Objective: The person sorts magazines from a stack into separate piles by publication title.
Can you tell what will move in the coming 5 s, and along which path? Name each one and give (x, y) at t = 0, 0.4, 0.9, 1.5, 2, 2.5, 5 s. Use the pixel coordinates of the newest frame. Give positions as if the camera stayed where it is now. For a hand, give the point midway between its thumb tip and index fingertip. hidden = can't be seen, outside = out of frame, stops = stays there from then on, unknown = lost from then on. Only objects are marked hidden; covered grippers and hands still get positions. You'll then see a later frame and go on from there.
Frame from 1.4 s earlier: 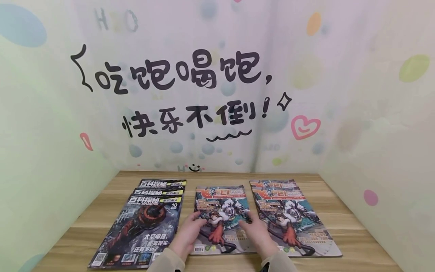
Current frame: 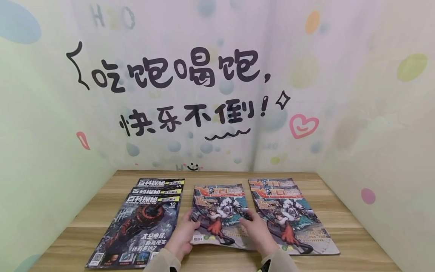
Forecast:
colorful comic-cover magazine with orange title: (221, 213) (220, 211) (221, 211) (222, 212) (224, 211) (233, 211) hidden
right hand: (244, 213) (247, 213) (248, 215) (247, 216) (249, 213) (260, 210) unknown

